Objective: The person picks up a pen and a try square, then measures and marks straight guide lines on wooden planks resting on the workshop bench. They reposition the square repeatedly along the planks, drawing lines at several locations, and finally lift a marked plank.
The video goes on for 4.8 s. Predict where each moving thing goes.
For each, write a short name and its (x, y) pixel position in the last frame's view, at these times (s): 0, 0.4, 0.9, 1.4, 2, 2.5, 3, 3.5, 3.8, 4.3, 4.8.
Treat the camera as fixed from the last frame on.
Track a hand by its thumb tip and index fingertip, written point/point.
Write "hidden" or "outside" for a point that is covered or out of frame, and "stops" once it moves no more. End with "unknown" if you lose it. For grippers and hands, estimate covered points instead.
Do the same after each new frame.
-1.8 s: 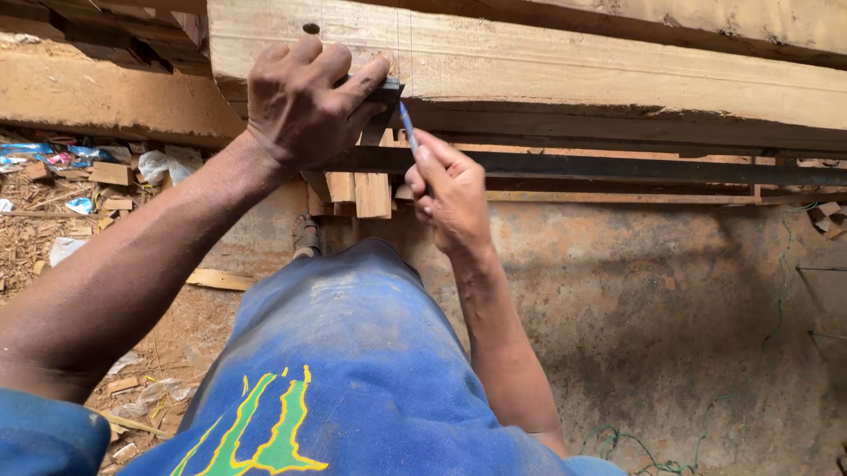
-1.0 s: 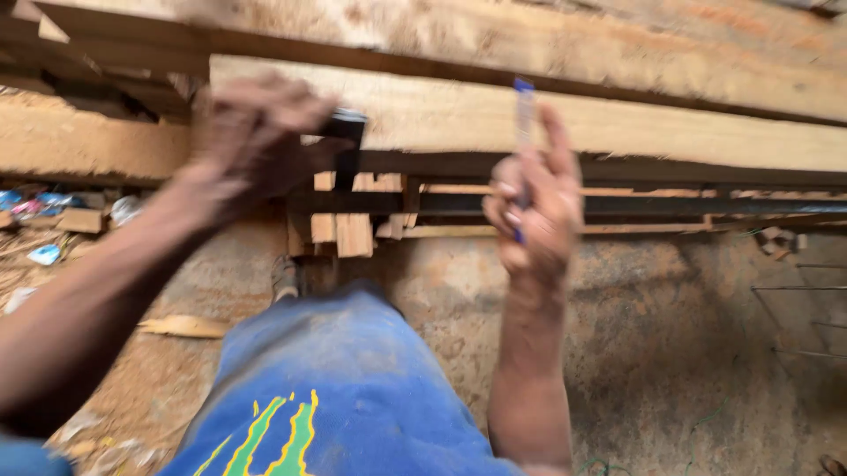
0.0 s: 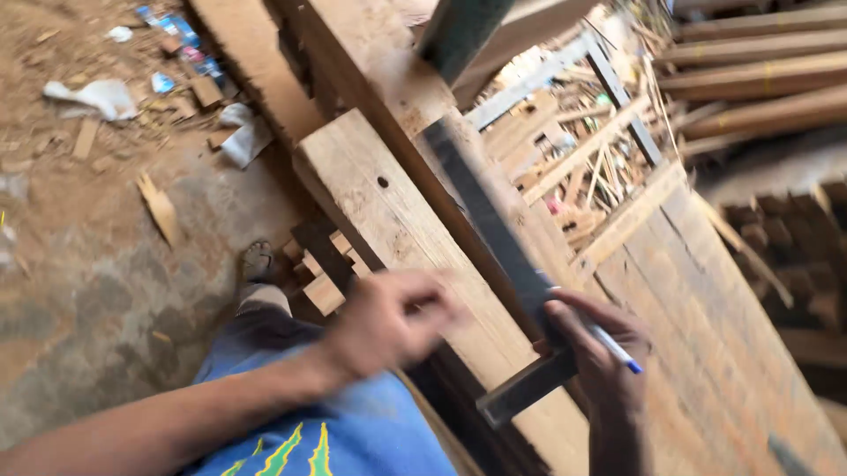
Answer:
black metal try square: (519, 271) (456, 255) (434, 223) (440, 223) (451, 212) (437, 220) (442, 222) (451, 239) (469, 245) (642, 332) (569, 420)
blue and clear ballpoint pen: (598, 333) (536, 250) (522, 229) (519, 219) (515, 181) (426, 173) (458, 178) (574, 201) (579, 318) (706, 444) outside
pale wooden plank with a small hole: (457, 297) (457, 297) (457, 297) (457, 297) (457, 297) (457, 297) (457, 297) (457, 297) (457, 297) (457, 297) (468, 368)
left hand: (455, 315)/(452, 300) (358, 228)/(357, 226) (341, 204)/(342, 200) (341, 205)/(339, 199) (344, 204)/(342, 202) (343, 203)/(343, 202) (344, 203)/(340, 198) (328, 232)/(327, 223) (331, 202)/(331, 194) (304, 106)/(306, 114) (306, 148)/(314, 162)
right hand: (558, 309)/(556, 294) (507, 258)/(499, 248) (502, 241)/(499, 214) (491, 250)/(493, 214) (506, 187)/(487, 170) (422, 185)/(400, 171) (453, 193)/(425, 184) (554, 220)/(537, 199) (550, 322)/(557, 291) (681, 426)/(694, 415) outside

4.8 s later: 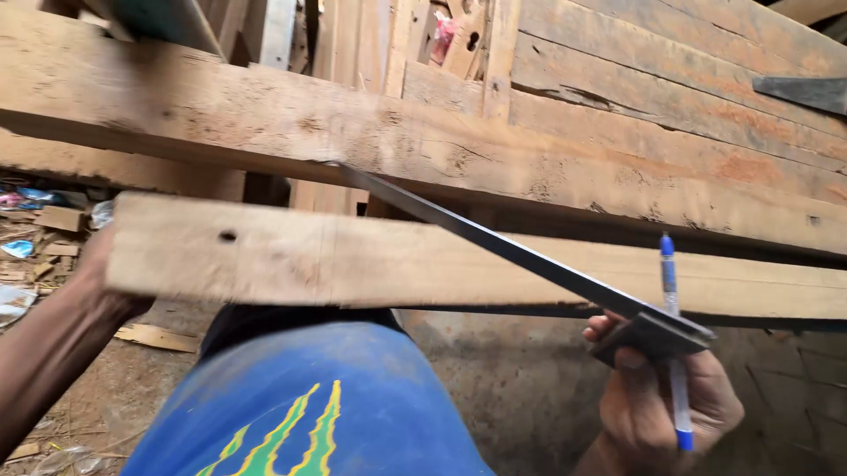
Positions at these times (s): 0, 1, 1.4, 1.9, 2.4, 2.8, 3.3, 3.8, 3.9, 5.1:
black metal try square: (569, 280) (364, 254) (383, 270) (361, 239) (363, 240) (360, 235) (360, 238) (363, 238) (362, 239) (349, 241)
blue and clear ballpoint pen: (675, 344) (422, 260) (424, 259) (308, 134) (330, 205) (325, 207) (324, 212) (329, 212) (322, 210) (304, 202)
pale wooden plank with a small hole: (476, 271) (462, 309) stops
left hand: (182, 219)/(204, 222) (128, 190)/(144, 192) (403, 203)/(435, 188) (290, 188)/(309, 166) (345, 222)/(349, 220) (340, 227)/(343, 222) (340, 233)/(342, 230) (346, 246)/(353, 253) (339, 235)/(343, 238) (330, 225)/(333, 224)
right hand: (636, 349)/(659, 329) (432, 284)/(397, 250) (434, 289)/(398, 254) (395, 270)/(378, 243) (393, 265)/(377, 244) (394, 265)/(376, 245) (395, 270)/(376, 248) (396, 271)/(377, 249) (395, 271)/(375, 248) (384, 274)/(365, 250)

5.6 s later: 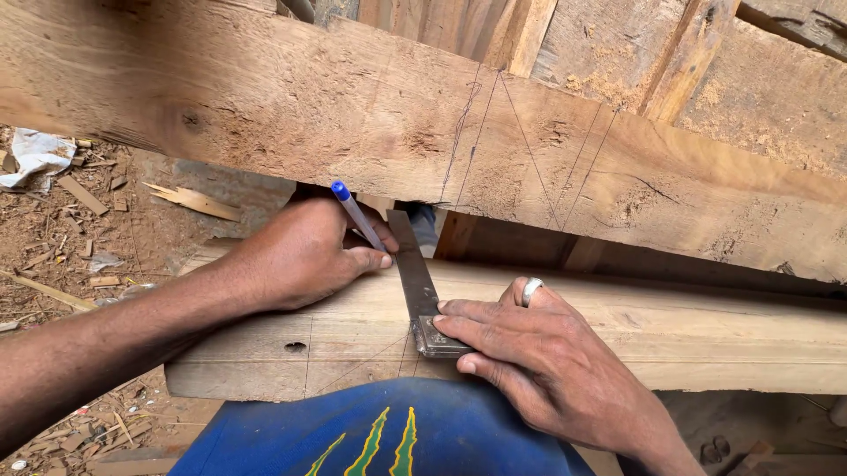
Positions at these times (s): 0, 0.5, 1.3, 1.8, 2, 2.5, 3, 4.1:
black metal try square: (421, 299) (422, 301) (421, 302) (421, 303) (421, 306) (404, 309) (334, 307) (325, 305)
blue and clear ballpoint pen: (361, 222) (356, 224) (372, 226) (363, 230) (384, 230) (231, 237) (257, 217) (306, 217)
left hand: (389, 264)/(385, 249) (380, 257)/(385, 247) (392, 258)/(395, 245) (386, 273)/(395, 259) (391, 267)/(391, 257) (304, 312)/(315, 291) (304, 267)/(314, 248) (323, 257)/(327, 255)
right hand: (466, 368)/(442, 320) (467, 373)/(441, 322) (464, 371)/(441, 324) (465, 370)/(442, 323) (462, 370)/(439, 323) (452, 372)/(429, 326) (376, 370)/(354, 322) (367, 370)/(348, 320)

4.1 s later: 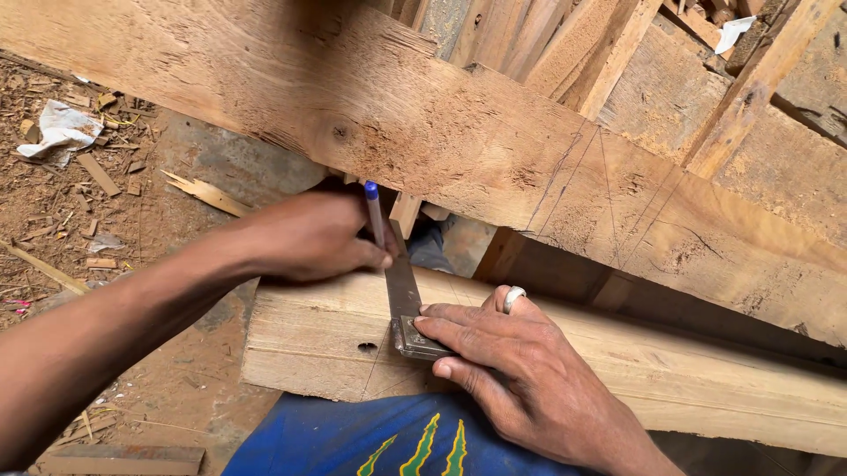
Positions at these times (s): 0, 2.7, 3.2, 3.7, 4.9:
black metal try square: (405, 304) hidden hidden outside hidden
blue and clear ballpoint pen: (377, 221) hidden hidden outside outside
rough tan wooden plank: (463, 143) (463, 143) (463, 143) (463, 143) outside

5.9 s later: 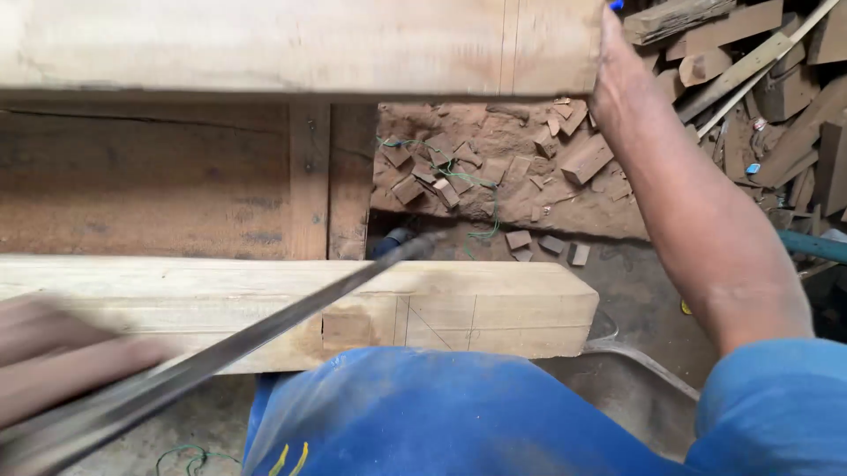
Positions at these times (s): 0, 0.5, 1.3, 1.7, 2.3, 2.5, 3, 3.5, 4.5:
black metal try square: (199, 364) (384, 280) (387, 270) (387, 272) (385, 268) (384, 275) (403, 275) (407, 272) (409, 268)
blue and clear ballpoint pen: (614, 7) (577, 182) (442, 217) (437, 220) (459, 234) (449, 251) (470, 246) (480, 231) (455, 221)
pale wooden plank with a small hole: (291, 315) (291, 315) (291, 315) (291, 315) (307, 301) (316, 309) (333, 302) stops
rough tan wooden plank: (298, 46) (353, 56) stops
left hand: (177, 398)/(224, 326) (353, 309)/(360, 290) (345, 319)/(400, 274) (335, 313)/(398, 270) (327, 312)/(394, 274) (341, 318)/(395, 283) (365, 327)/(404, 295) (372, 315)/(425, 279) (354, 310)/(422, 277)
right hand: (586, 7)/(548, 19) (559, 173)/(536, 182) (423, 258)/(423, 240) (421, 257)/(421, 242) (449, 231)/(446, 224) (456, 249)/(451, 248) (472, 250)/(474, 255) (461, 260)/(457, 253) (440, 254)/(441, 244)

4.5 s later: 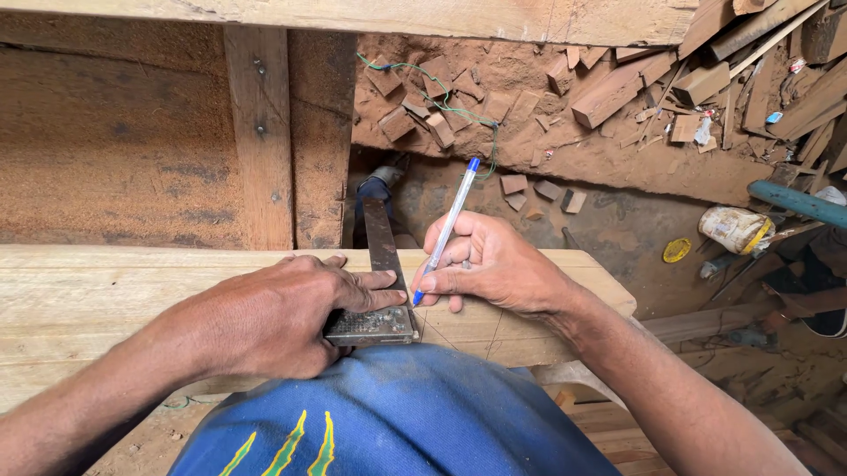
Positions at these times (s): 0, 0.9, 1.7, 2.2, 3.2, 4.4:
black metal try square: (386, 291) (390, 284) (398, 284) (399, 286) (460, 281) (468, 279)
blue and clear ballpoint pen: (447, 231) (469, 234) (467, 234) (435, 212) (540, 230) (490, 196)
left hand: (315, 352)/(403, 300) (317, 349)/(414, 302) (324, 353)/(418, 302) (320, 357)/(414, 307) (399, 345)/(474, 301) (408, 346)/(487, 303)
right hand: (426, 278)/(428, 256) (445, 280)/(448, 259) (447, 279)/(445, 259) (419, 256)/(423, 241) (522, 272)/(517, 253) (469, 232)/(476, 215)

